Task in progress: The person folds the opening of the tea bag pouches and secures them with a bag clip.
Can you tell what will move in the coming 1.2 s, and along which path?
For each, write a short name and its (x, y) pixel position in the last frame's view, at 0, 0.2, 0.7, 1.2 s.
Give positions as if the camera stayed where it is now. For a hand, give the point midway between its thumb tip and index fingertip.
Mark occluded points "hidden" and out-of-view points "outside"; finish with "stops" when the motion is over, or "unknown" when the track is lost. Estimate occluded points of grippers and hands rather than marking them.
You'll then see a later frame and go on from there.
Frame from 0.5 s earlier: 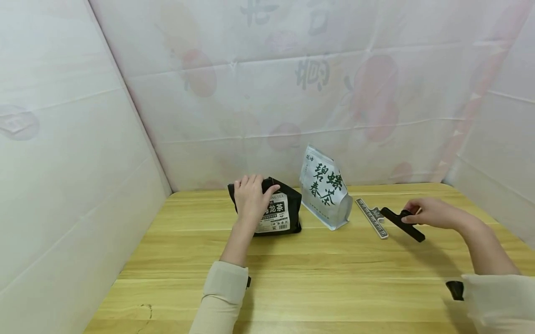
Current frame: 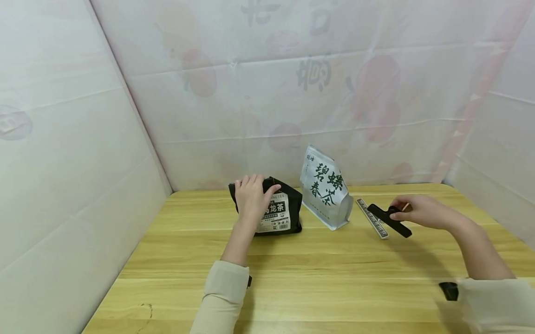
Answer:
black bag clip: (390, 220) (383, 220) (367, 223) hidden
right hand: (399, 215) (393, 215) (377, 218) unknown

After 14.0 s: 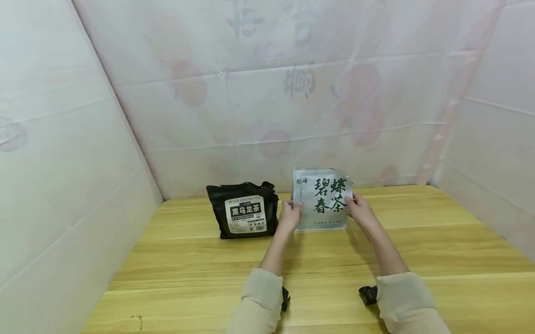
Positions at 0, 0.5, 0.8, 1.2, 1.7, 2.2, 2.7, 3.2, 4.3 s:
left hand: (307, 203) (305, 206) (303, 207) (302, 208) (302, 209) (302, 208) (304, 201) (339, 179) unknown
right hand: (357, 196) (355, 198) (353, 199) (354, 200) (354, 202) (357, 201) (365, 179) (358, 181) unknown

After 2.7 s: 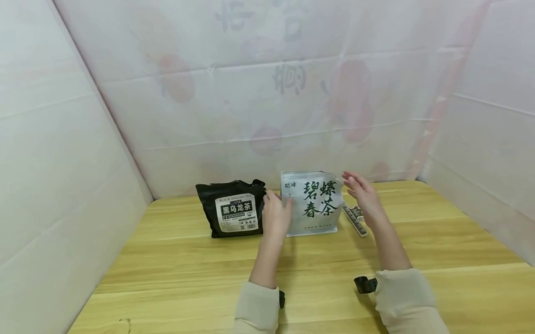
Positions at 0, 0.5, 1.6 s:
left hand: (295, 199) (329, 176) unknown

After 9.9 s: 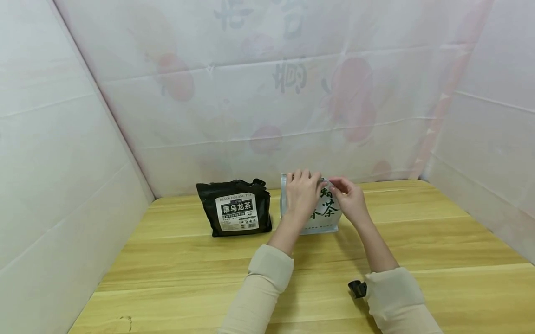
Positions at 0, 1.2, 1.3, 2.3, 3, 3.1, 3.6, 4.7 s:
right hand: (337, 184) (338, 186) (339, 186) (342, 187) (345, 190) (344, 190) (344, 189) (365, 198)

